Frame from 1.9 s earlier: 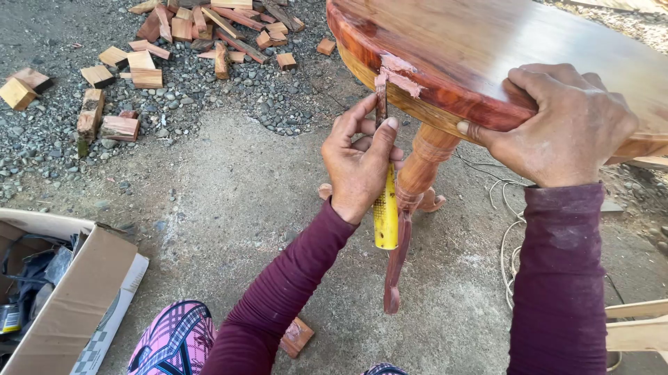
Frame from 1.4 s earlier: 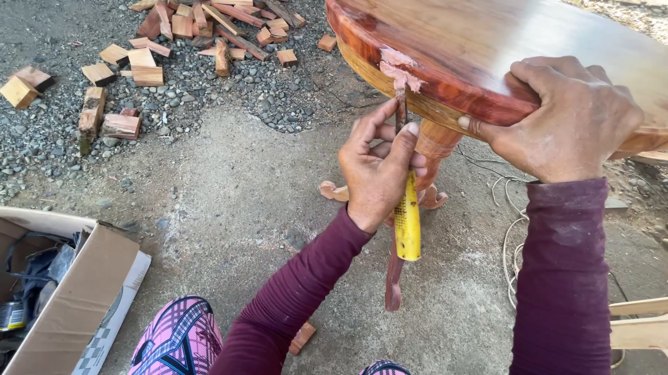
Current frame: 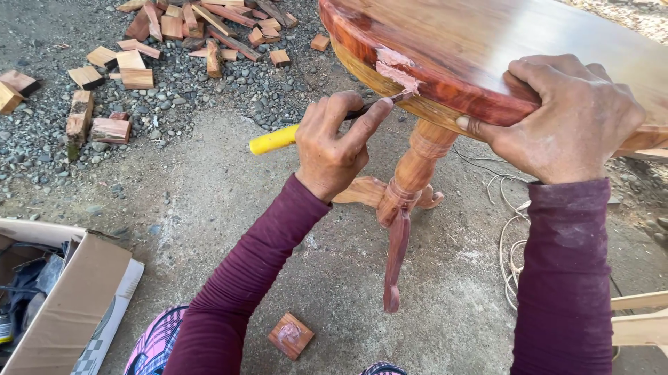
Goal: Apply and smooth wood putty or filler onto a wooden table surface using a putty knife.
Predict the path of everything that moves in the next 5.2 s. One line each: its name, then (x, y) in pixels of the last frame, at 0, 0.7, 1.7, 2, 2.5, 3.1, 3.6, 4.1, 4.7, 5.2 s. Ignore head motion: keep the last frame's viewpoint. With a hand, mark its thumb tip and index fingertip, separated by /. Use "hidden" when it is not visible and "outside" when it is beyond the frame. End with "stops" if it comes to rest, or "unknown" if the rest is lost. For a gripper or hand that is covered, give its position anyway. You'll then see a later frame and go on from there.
yellow-handled putty knife: (328, 121) (300, 110) (280, 160) (260, 161) (274, 160) (273, 145) (250, 144) (252, 257) (256, 275) (251, 271)
left hand: (357, 127)/(388, 100) (330, 101)/(349, 89) (309, 161)/(305, 140) (292, 162)/(295, 135) (322, 161)/(329, 135) (316, 146)/(332, 123) (289, 135)/(294, 114) (247, 222)/(261, 225) (264, 250)/(274, 247) (264, 248)/(272, 245)
right hand: (467, 122)/(515, 91) (476, 118)/(522, 79) (447, 174)/(488, 122) (448, 181)/(488, 127) (453, 180)/(489, 128) (453, 180)/(494, 133) (458, 176)/(497, 137) (459, 182)/(487, 150) (439, 184)/(492, 159) (402, 186)/(470, 142)

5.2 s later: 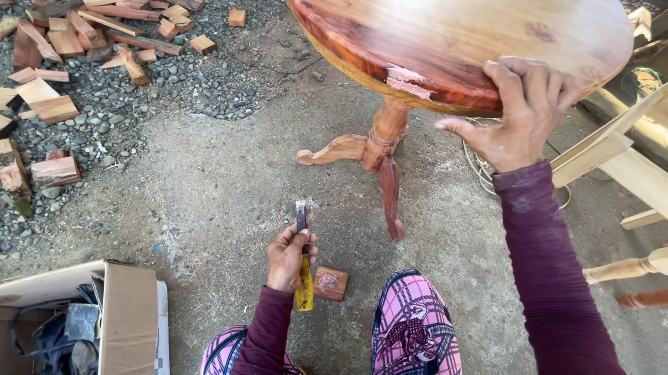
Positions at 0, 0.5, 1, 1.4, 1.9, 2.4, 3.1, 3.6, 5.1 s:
yellow-handled putty knife: (303, 255) (302, 254) (302, 254) (301, 253) (302, 255) (303, 255) (299, 249) (310, 227) (337, 263)
left hand: (304, 231)/(309, 226) (304, 230)/(308, 225) (303, 229)/(307, 223) (302, 230)/(306, 223) (304, 231)/(306, 224) (306, 231)/(309, 224) (304, 226)/(307, 210) (331, 216)/(336, 195) (347, 248)/(340, 232)
right hand: (441, 128)/(491, 75) (417, 108)/(449, 77) (410, 102)/(445, 74) (400, 115)/(443, 69) (386, 108)/(431, 64) (388, 117)/(440, 52) (460, 79)/(486, 56) (518, 59)/(521, 62) (344, 304)/(345, 264)

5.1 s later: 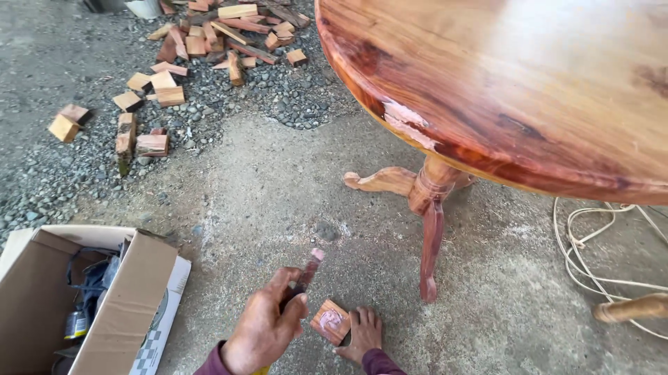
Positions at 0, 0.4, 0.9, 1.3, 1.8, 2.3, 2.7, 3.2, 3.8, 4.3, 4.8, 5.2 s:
yellow-handled putty knife: (288, 310) (311, 303) (335, 278) (331, 258) (320, 249) (331, 264) (343, 268) (332, 261) (334, 266) (327, 270) (329, 255) (341, 262)
wooden block with pink putty: (332, 322) (351, 302) (407, 230) (378, 234) (359, 224) (383, 226) (397, 223) (395, 226) (393, 224) (404, 219) stops
left hand: (305, 299)/(308, 277) (337, 299)/(345, 277) (342, 256)/(353, 263) (324, 238)/(339, 230) (318, 227)/(331, 217) (343, 255)/(341, 236) (353, 266)/(355, 247) (345, 254)/(343, 236) (344, 258)/(345, 242) (339, 262)/(339, 242) (343, 251)/(344, 226) (356, 263)/(364, 236)
right hand: (337, 352)/(354, 308) (351, 328)/(370, 293) (402, 273)/(437, 214) (388, 278)/(421, 212) (357, 260)/(396, 204) (372, 262)/(419, 217) (387, 249)/(427, 217) (384, 267)/(434, 218) (392, 253)/(427, 215) (407, 248)/(431, 208) (385, 260)/(445, 218) (380, 269)/(447, 223)

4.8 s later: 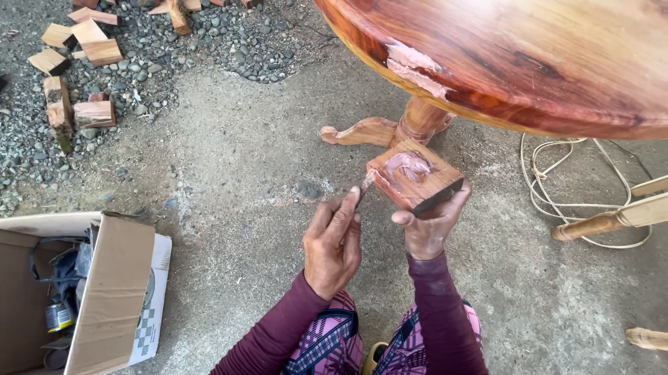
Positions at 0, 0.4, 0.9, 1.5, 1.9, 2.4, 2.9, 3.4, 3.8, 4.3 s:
yellow-handled putty knife: (343, 221) (355, 227) (352, 242) (353, 229) (353, 231) (353, 228) (345, 225) (319, 214) (299, 203) (308, 197)
wooden block with pink putty: (414, 176) (416, 178) (421, 177) (412, 179) (428, 174) (420, 177) (445, 178) (437, 178) (437, 179) (422, 186)
left hand: (356, 215)/(357, 189) (369, 226)/(378, 197) (367, 239)/(386, 212) (363, 218)/(365, 201) (364, 222)/(362, 205) (372, 219)/(370, 189) (363, 218)/(365, 193) (348, 214)/(360, 186) (336, 196)/(340, 189) (340, 200)/(340, 203)
right hand: (400, 220)/(451, 171) (396, 229)/(454, 176) (421, 228)/(460, 169) (390, 227)/(450, 175) (427, 220)/(465, 170) (423, 227)/(456, 169) (448, 225)/(476, 170) (424, 230)/(479, 169) (416, 233)/(477, 166) (403, 243)/(459, 170)

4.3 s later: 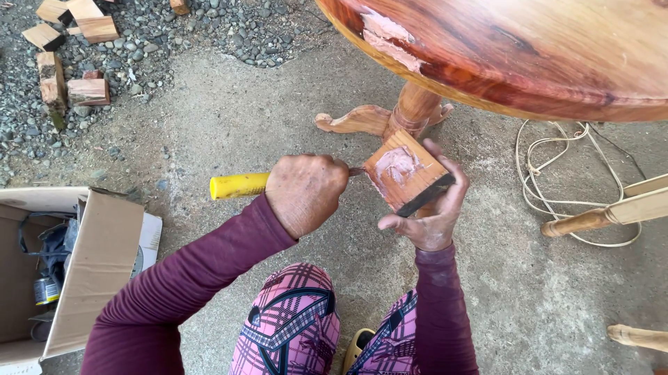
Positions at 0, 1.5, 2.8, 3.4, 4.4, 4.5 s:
yellow-handled putty knife: (292, 179) (278, 119) (283, 47) (260, 46) (254, 37) (247, 36)
wooden block with pink putty: (407, 172) (423, 174) stops
left hand: (325, 184)/(324, 187) (298, 122)/(314, 98) (318, 57)/(335, 39) (292, 43)/(310, 39) (290, 55)/(325, 35) (284, 54)/(319, 32)
right hand: (384, 229)/(445, 157) (409, 220)/(461, 163) (406, 212)/(452, 162) stops

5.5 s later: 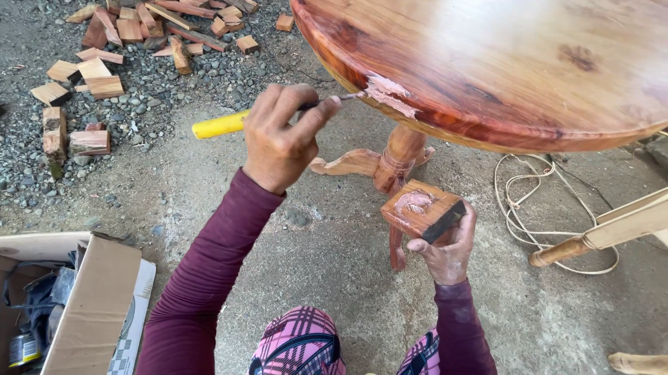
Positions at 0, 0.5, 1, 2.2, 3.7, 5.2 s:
yellow-handled putty knife: (280, 112) (283, 200) (315, 284) (322, 264) (401, 180) (394, 212)
wooden block with pink putty: (423, 210) (489, 213) (484, 224) (458, 242) (509, 279) (495, 271)
left hand: (318, 107)/(335, 102) (299, 188)/(308, 175) (334, 282)/(335, 272) (318, 245)/(326, 224) (405, 171)/(404, 138) (412, 212)/(415, 189)
right hand: (414, 249)/(452, 196) (480, 240)/(528, 214) (478, 243)/(525, 220) (461, 258)/(493, 230) (525, 293)/(543, 272) (504, 286)/(529, 260)

